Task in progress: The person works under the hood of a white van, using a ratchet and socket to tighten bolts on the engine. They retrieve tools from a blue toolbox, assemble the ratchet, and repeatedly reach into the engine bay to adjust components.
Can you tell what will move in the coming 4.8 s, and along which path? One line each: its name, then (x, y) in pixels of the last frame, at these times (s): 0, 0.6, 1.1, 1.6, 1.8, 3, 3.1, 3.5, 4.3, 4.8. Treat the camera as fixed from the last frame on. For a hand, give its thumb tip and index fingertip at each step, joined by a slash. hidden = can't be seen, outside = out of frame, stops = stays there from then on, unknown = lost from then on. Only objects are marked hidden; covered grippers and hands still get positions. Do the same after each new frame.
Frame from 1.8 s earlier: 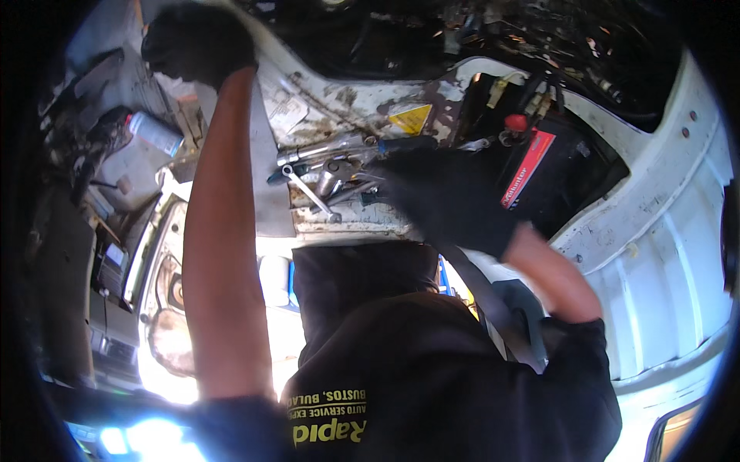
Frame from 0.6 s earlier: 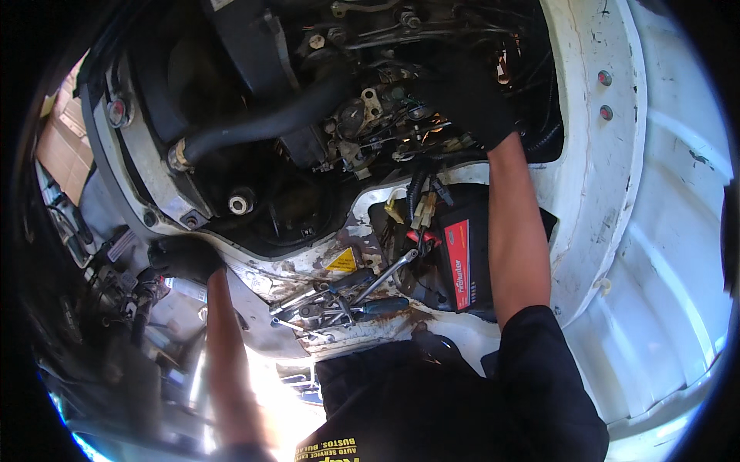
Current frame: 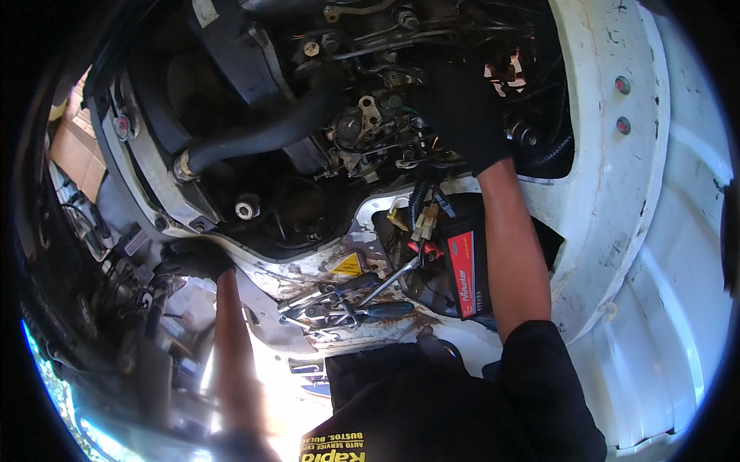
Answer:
right hand: (413, 92)/(422, 66) (415, 90)/(422, 66) (415, 89)/(423, 62) (421, 92)/(431, 66) (428, 92)/(434, 64) (441, 92)/(448, 68) (442, 97)/(450, 71) (463, 106)/(467, 80) (465, 100)/(465, 82) (454, 101)/(453, 85)

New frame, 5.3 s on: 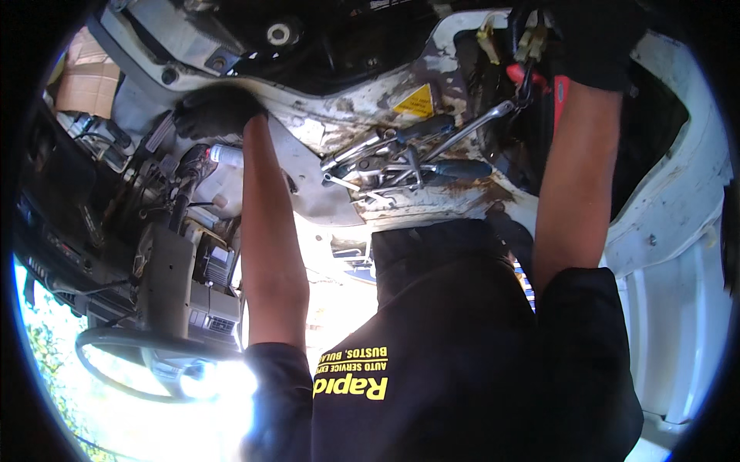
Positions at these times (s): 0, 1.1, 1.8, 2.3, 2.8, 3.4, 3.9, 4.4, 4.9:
blue toolbox drawer with socket set: hidden (503, 380) (523, 321) (521, 315) (519, 288) (522, 300) stops
left hand: (189, 95)/(178, 115) (362, 182)/(359, 168) (557, 305)/(557, 296) (534, 318)/(535, 313) (548, 307)/(547, 308) stops
right hand: outside (523, 346)/(528, 342) (506, 313)/(502, 313) (499, 305)/(494, 299) (498, 302)/(491, 297) (533, 318)/(535, 320) (533, 307)/(531, 309) stops

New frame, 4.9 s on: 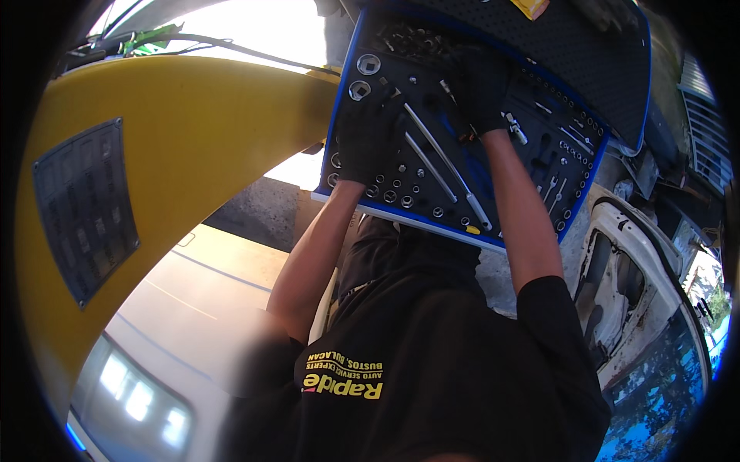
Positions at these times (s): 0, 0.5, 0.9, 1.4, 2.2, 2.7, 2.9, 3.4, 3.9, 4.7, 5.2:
dark ring-shaped metal tool: hidden (496, 71) (493, 71) (490, 70) (487, 72) (489, 74) (489, 73) (491, 72) (495, 68) (411, 45) (404, 46)
left hand: (400, 119)/(402, 97) (398, 120)/(401, 99) (396, 118)/(399, 100) (393, 119)/(397, 101) (405, 47)/(415, 41) (354, 37)/(361, 36) (379, 75)/(383, 68) (402, 100)/(405, 86) (400, 99)/(403, 87) (397, 99)/(392, 75) (393, 101)/(385, 77)
right hand: (444, 69)/(451, 57) (521, 93)/(526, 74) (526, 99)/(529, 83) (524, 98)/(528, 80) (524, 104)/(528, 86) (524, 105)/(528, 89) (522, 106)/(528, 89) (527, 103)/(530, 84) (529, 97)/(533, 83) (401, 60)/(413, 42) (401, 62)/(406, 44)

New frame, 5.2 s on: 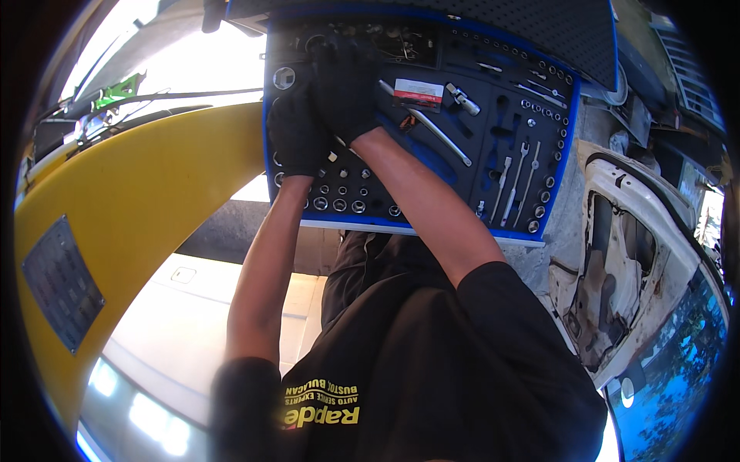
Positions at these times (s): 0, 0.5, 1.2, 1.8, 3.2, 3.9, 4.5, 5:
dark ring-shaped metal tool: (317, 46) (312, 50) (298, 51) (304, 41) (311, 49) (522, 76) (516, 73) (515, 79)
left hand: (324, 105)/(309, 83) (327, 108)/(309, 84) (324, 104)/(310, 87) (326, 106)/(307, 86) (332, 100)/(327, 91) (323, 99)/(320, 92) (322, 99)/(320, 93) (298, 52)/(290, 45)
right hand: (320, 63)/(317, 44) (316, 68)/(312, 50) (312, 68)/(303, 50) (317, 68)/(310, 47) (314, 85)/(311, 66) (516, 75)/(538, 59) (505, 73)/(521, 68) (506, 82)/(518, 75)

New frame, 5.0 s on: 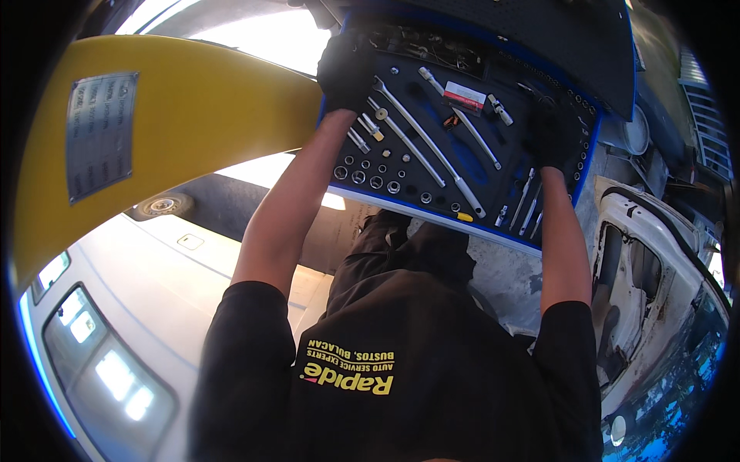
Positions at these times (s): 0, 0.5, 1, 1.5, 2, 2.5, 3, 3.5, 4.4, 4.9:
left hand: (367, 40)/(360, 34) (380, 17)/(372, 23) (387, 19)/(384, 10) (373, 26)/(386, 26) (373, 26)/(373, 17) (361, 29)/(369, 19) (363, 41)/(371, 29) (361, 35)/(360, 23) (388, 36)/(384, 25) (387, 32)/(391, 22)

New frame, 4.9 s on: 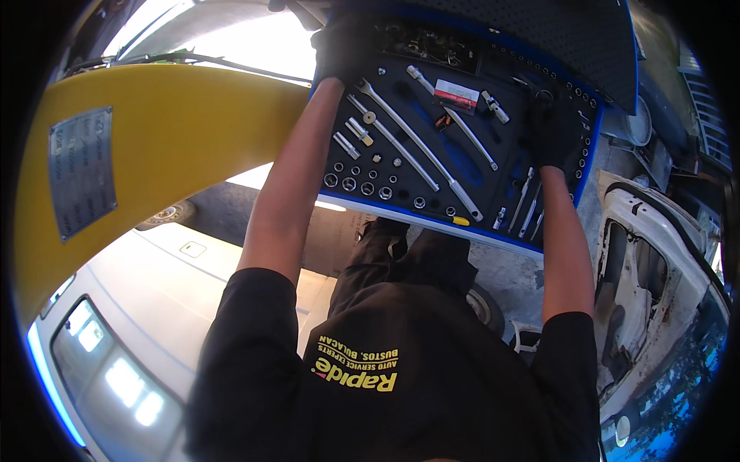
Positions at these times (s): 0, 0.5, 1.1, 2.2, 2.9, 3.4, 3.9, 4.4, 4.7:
dark ring-shaped metal tool: (543, 98) (540, 96) (542, 97) (542, 105) (533, 94) (499, 67) (436, 109) (495, 246) (469, 303)
small metal bolt: hidden hidden hidden hidden hidden (442, 113) (405, 234) (473, 242) (450, 292)
left hand: (370, 31)/(373, 20) (372, 37)/(379, 26) (374, 43)/(384, 37) (361, 53)/(370, 47) (382, 50)/(384, 42) (419, 132)/(445, 118) (384, 248)/(415, 234) (466, 254)/(483, 236) (444, 308)/(450, 289)
right hand: (538, 96)/(556, 82) (536, 94)/(553, 85) (538, 96)/(555, 82) (534, 107)/(551, 93) (526, 97)/(542, 92) (503, 75)/(511, 60) (438, 117)/(425, 102) (490, 251)/(492, 244) (468, 309)/(465, 312)

